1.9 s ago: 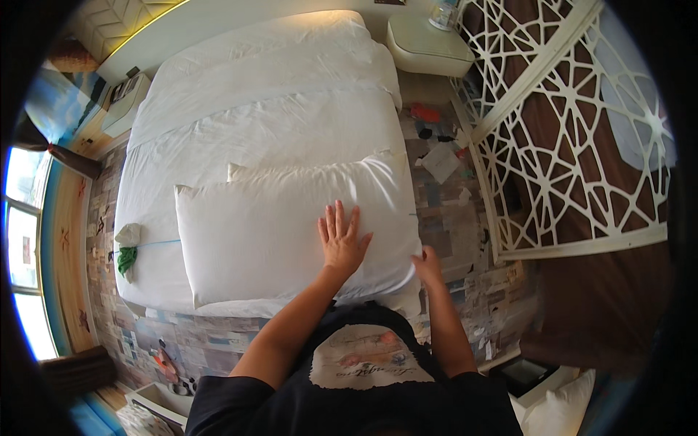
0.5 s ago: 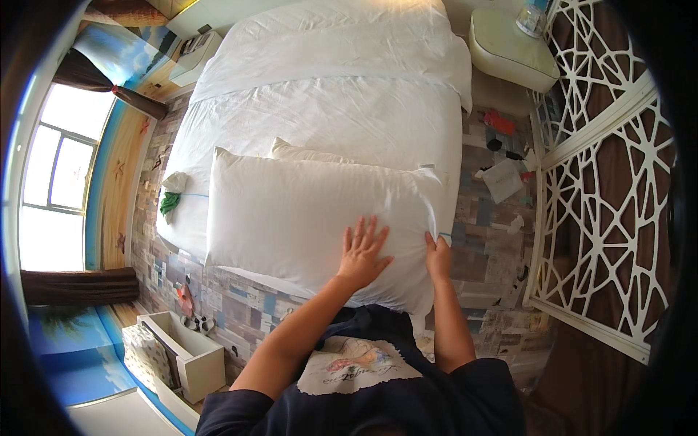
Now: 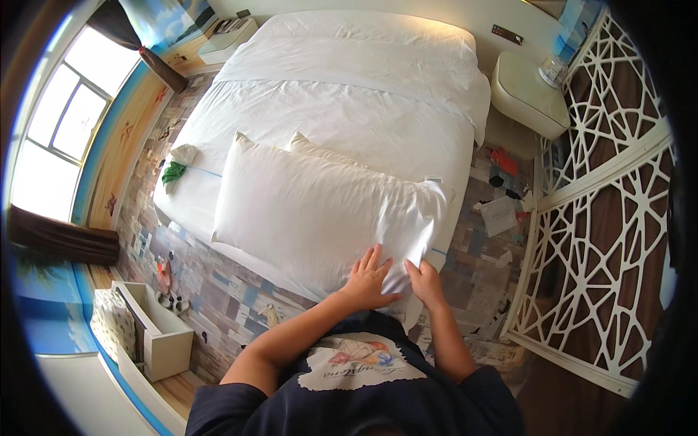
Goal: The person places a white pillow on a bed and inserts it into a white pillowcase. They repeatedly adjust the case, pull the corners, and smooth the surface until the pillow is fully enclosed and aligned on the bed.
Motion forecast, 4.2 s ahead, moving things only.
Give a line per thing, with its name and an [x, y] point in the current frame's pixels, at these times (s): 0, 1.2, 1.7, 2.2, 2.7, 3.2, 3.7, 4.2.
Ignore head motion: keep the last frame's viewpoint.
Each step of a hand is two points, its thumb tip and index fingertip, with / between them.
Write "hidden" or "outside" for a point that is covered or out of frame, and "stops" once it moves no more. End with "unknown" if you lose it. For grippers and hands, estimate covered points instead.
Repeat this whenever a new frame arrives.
white pillowcase: [327, 220] [303, 207] [296, 207] [283, 211] [284, 206] [255, 194] [245, 194] [289, 200]
off-white pillow: [333, 220] [322, 213] [322, 213] [322, 213] [322, 213] [358, 206] [348, 201] [398, 201]
left hand: [395, 298]/[389, 255] [332, 249]/[328, 245] [312, 275]/[306, 272] [345, 270]/[334, 259] [327, 237]/[323, 240] [299, 215]/[297, 210] [279, 224]/[276, 220] [294, 232]/[277, 221]
right hand: [405, 259]/[409, 267] [375, 251]/[369, 254] [366, 239]/[362, 232] [348, 250]/[350, 233] [410, 319]/[422, 300] [363, 255]/[362, 236] [316, 278]/[298, 252] [366, 245]/[361, 221]

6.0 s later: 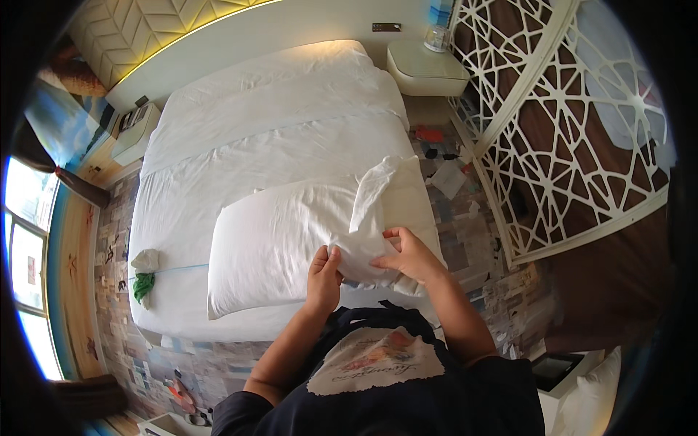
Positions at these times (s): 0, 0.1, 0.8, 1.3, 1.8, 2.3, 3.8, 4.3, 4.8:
white pillowcase: [297, 240] [296, 239] [301, 244] [300, 246] [297, 243] [296, 245] [292, 238] [282, 243] [289, 243]
off-white pillow: [395, 213] [396, 206] [404, 218] [405, 218] [403, 213] [402, 213] [389, 212] [374, 195] [389, 195]
left hand: [335, 251]/[345, 245] [339, 254]/[348, 250] [371, 271]/[374, 266] [375, 269]/[376, 268] [357, 258]/[356, 258] [358, 254]/[353, 254] [359, 250]/[362, 245] [349, 265]/[351, 254] [360, 273]/[354, 266]
right hand: [379, 254]/[388, 230] [380, 255]/[385, 229] [385, 270]/[389, 252] [391, 265]/[397, 251] [385, 267]/[388, 258] [385, 261]/[391, 258] [405, 255]/[413, 244] [361, 247]/[360, 240] [373, 252]/[366, 244]

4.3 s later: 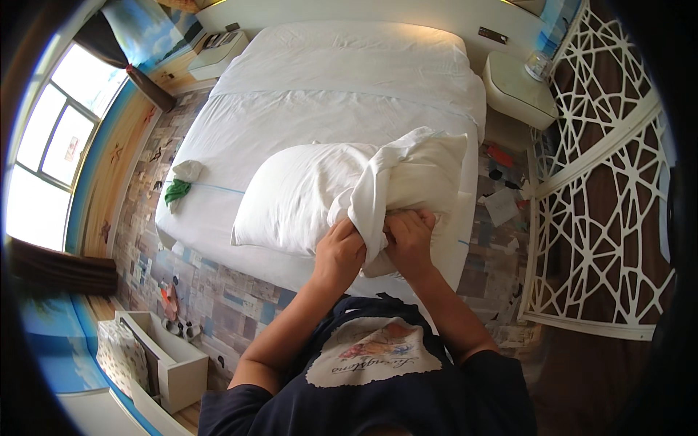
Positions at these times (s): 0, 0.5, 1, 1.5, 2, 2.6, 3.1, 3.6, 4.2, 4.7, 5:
white pillowcase: [311, 196] [318, 199] [306, 186] [315, 185] [336, 203] [341, 212] [350, 210] [354, 214] [340, 205] [341, 208] [331, 216]
off-white pillow: [417, 187] [431, 192] [421, 192] [436, 189] [440, 191] [446, 203] [454, 205] [450, 196] [421, 193] [423, 188] [414, 196]
left hand: [364, 242]/[370, 232] [372, 254]/[369, 246] [370, 216]/[365, 204] [385, 193]/[383, 182] [390, 267]/[397, 261] [399, 274]/[403, 266] [416, 285]/[420, 280] [412, 292]/[414, 288] [396, 215]/[383, 215] [401, 222]/[392, 223] [400, 224]/[392, 227]
right hand: [383, 231]/[385, 224] [392, 240]/[388, 230] [403, 235]/[405, 229] [407, 225]/[413, 236] [422, 225]/[425, 234] [420, 238]/[424, 249] [432, 245]/[439, 241] [429, 236]/[434, 237] [401, 256]/[408, 250] [402, 230]/[409, 203] [404, 229]/[412, 220]

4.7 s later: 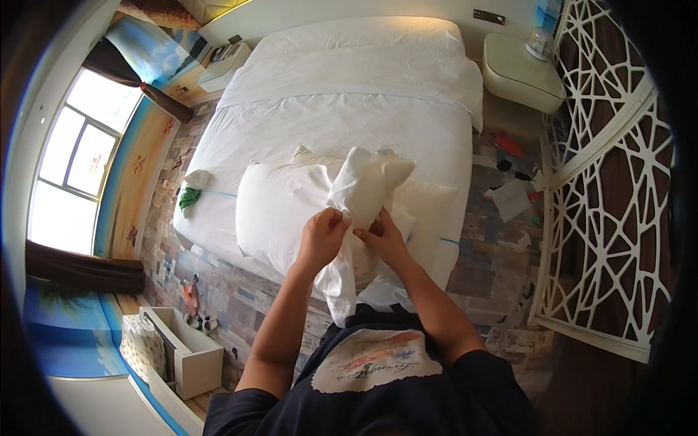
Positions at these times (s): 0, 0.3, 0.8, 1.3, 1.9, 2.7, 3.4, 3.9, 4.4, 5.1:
off-white pillow: [376, 187] [375, 196] [396, 197] [402, 193] [398, 186] [397, 185] [399, 191] [405, 189] [407, 194] [407, 200]
left hand: [348, 223]/[341, 224] [352, 226]/[346, 229] [350, 211]/[356, 217] [362, 214]/[362, 215] [337, 209]/[350, 213] [365, 224]/[357, 218] [342, 216]/[347, 223] [375, 215]/[372, 213] [360, 212]/[358, 224] [376, 235]/[368, 235]
right hand: [356, 231]/[368, 204] [365, 230]/[375, 220] [377, 218]/[368, 222] [366, 222]/[361, 215] [371, 210]/[367, 213] [384, 217]/[375, 212] [356, 222]/[363, 223] [375, 221]/[382, 222] [372, 229]/[370, 217] [370, 211]/[370, 201]

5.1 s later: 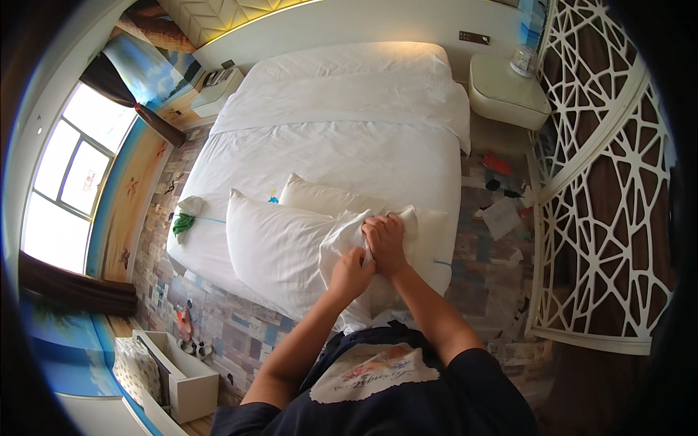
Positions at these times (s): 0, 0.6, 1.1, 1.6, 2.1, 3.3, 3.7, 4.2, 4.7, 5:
off-white pillow: [401, 227] [405, 225] [402, 228] [403, 230] [399, 231] [403, 236] [405, 238] [405, 237] [404, 241] [409, 247]
left hand: [372, 261]/[364, 261] [337, 239]/[337, 241] [340, 247]/[345, 243] [345, 252]/[343, 252] [354, 249]/[356, 249] [363, 248]/[345, 229] [363, 253]/[360, 252] [373, 264]/[369, 259] [365, 254]/[364, 251] [370, 271]/[371, 265]
right hand: [366, 238]/[366, 228] [376, 238]/[376, 231] [366, 247]/[368, 235] [370, 244]/[374, 235] [364, 254]/[365, 242] [373, 253]/[373, 247] [375, 251]/[378, 246] [377, 251]/[379, 244] [375, 254]/[377, 247] [381, 266]/[373, 255]

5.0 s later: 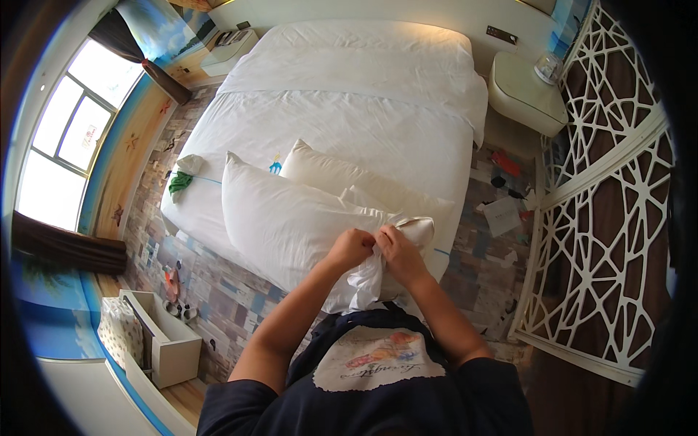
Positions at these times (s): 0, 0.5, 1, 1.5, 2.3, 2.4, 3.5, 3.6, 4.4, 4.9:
off-white pillow: [414, 231] [418, 229] [399, 232] [385, 228] [309, 239] [309, 240] [312, 238] [308, 232] [308, 241] [313, 232]
left hand: [371, 250]/[373, 245] [386, 251]/[392, 242] [380, 248]/[382, 240] [364, 249]/[363, 242] [356, 251]/[347, 252] [356, 252]/[348, 252] [367, 254]/[355, 260] [360, 253]/[349, 259] [372, 257]/[355, 254] [347, 222]/[334, 223]
right hand: [383, 247]/[377, 234] [391, 258]/[392, 242] [413, 241]/[417, 229] [375, 250]/[375, 242] [377, 241]/[374, 248] [378, 241]/[374, 247] [387, 245]/[390, 243] [391, 235]/[395, 234] [370, 243]/[365, 235] [382, 227]/[384, 239]

